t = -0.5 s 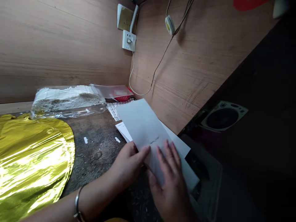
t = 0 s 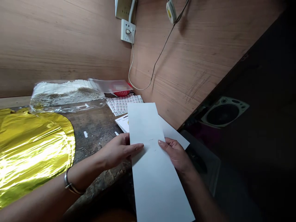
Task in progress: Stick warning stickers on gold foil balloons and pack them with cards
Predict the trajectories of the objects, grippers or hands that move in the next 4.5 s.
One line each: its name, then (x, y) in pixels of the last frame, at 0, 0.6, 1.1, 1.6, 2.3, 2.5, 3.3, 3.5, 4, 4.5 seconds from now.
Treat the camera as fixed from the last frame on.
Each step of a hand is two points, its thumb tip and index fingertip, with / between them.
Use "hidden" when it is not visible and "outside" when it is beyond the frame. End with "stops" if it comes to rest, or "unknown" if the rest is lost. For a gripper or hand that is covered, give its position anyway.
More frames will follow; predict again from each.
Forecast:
white balloon packaging card with gold letter C: (153, 154) (146, 183) (145, 185) (138, 181) (139, 189) (139, 189) (141, 192) (138, 191) (145, 117) (134, 129)
left hand: (147, 147)/(144, 148) (135, 149)/(132, 151) (135, 147)/(138, 145) (142, 160)/(139, 164) (145, 168)/(145, 171) (146, 169)/(147, 170) (148, 174)/(152, 173) (146, 172)/(149, 171) (126, 135)/(130, 128) (125, 133)/(128, 128)
right hand: (158, 140)/(153, 142) (160, 153)/(158, 152) (153, 151)/(154, 155) (152, 151)/(152, 157) (150, 161)/(147, 162) (154, 150)/(153, 165) (153, 165)/(148, 160) (159, 166)/(158, 169) (148, 111)/(148, 109) (132, 120)/(134, 117)

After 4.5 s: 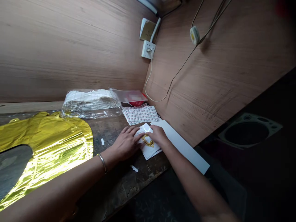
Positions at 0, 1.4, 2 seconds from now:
right hand: (146, 131)/(148, 128) (174, 148)/(176, 145) (175, 147)/(177, 145)

